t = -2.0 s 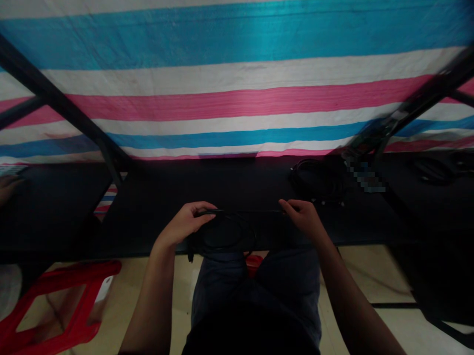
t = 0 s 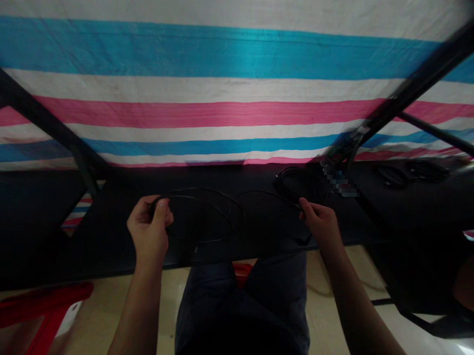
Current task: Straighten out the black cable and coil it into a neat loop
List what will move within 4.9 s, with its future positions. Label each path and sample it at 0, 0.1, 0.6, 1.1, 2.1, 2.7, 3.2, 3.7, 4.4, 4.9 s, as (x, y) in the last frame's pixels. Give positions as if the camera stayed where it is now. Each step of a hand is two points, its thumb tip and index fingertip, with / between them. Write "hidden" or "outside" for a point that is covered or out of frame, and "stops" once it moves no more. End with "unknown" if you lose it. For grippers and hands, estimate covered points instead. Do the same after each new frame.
black cable: (221, 209) (219, 209) (202, 218) (225, 212) (240, 212) (243, 213) (236, 205) (239, 211) (225, 239) (222, 226)
left hand: (168, 199)/(163, 203) (165, 199)/(159, 203) (168, 194)/(161, 200) (199, 201)/(202, 204) (232, 207)/(225, 226) (244, 212)/(239, 235) (174, 201)/(171, 214) (162, 206)/(160, 217) unknown
right hand: (299, 199)/(302, 219) (304, 201)/(308, 220) (285, 235)/(302, 260) (275, 223)/(265, 238) (253, 209)/(255, 203) (242, 213)/(236, 217) (304, 201)/(307, 225) (406, 194)/(392, 217) (406, 195)/(404, 229) (433, 200)/(401, 220)

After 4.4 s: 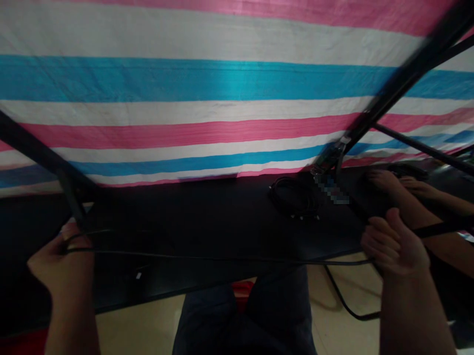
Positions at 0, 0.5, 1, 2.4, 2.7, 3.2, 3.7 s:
black cable: (222, 258) (219, 245) (237, 313) (225, 260) (238, 265) (231, 283) (243, 241)
right hand: (392, 202)/(396, 236) (416, 206)/(392, 226) (382, 199)/(363, 207) (364, 256)/(367, 272) (361, 251)/(362, 255) (359, 222)/(357, 226) (436, 218)/(439, 231)

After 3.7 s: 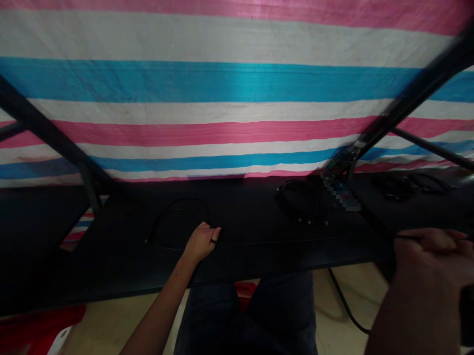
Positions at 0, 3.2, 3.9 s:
black cable: (248, 242) (241, 240) (212, 259)
left hand: (218, 228)/(215, 242) (224, 235)/(213, 240) (234, 237)/(223, 243)
right hand: (459, 232)/(462, 245) (317, 293)/(313, 288) (230, 235)/(237, 248)

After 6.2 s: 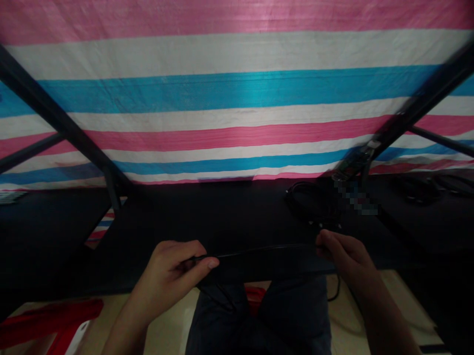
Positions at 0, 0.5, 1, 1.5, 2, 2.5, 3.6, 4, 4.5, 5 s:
black cable: (256, 248) (241, 267) (245, 263) (245, 256) (253, 261) (255, 276) (251, 308) (250, 322) (246, 309) (241, 327)
left hand: (216, 255)/(201, 273) (240, 280)/(222, 292) (248, 271)/(229, 285) (249, 263)/(235, 278) (240, 268)/(226, 285) (224, 289)/(227, 310) (238, 319)/(235, 328) (230, 323)/(234, 346) (231, 318)/(238, 332) unknown
right hand: (315, 232)/(316, 253) (266, 256)/(286, 273) (255, 255)/(274, 275) (252, 252)/(268, 272) (271, 243)/(296, 268) (287, 243)/(310, 262) (264, 324)/(268, 330) (268, 334)/(277, 344) (262, 318)/(258, 327) (256, 344)/(256, 348)

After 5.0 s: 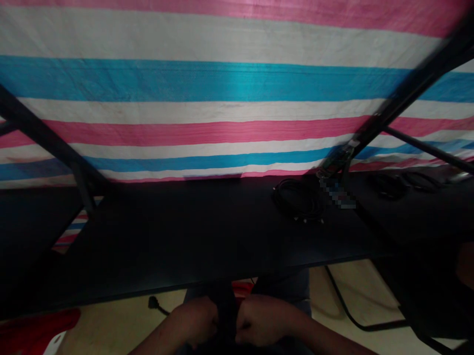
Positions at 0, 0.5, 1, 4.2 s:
black cable: (227, 327) (226, 319) (222, 316) (198, 171)
right hand: (241, 343)/(241, 348) (264, 317)/(265, 329) (254, 327)/(257, 335) (300, 283)/(303, 308)

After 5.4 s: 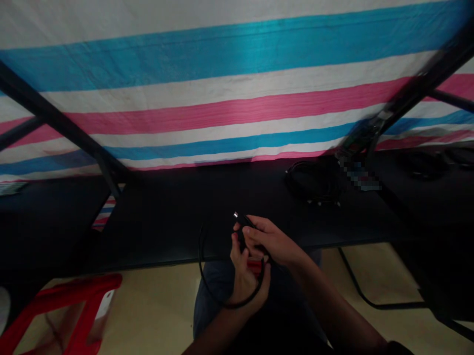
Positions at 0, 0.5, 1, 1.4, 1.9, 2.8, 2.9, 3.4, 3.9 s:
black cable: (226, 271) (204, 256) (252, 230) (249, 255) (228, 222) (241, 238) (245, 235) (231, 197) (233, 192)
right hand: (241, 229)/(235, 232) (252, 209)/(244, 215) (254, 231)/(247, 239) (245, 271)/(251, 278) (278, 242)/(288, 251) (253, 235)/(268, 247) (249, 235)/(264, 246) (280, 229)/(285, 247) (281, 237)/(276, 249)

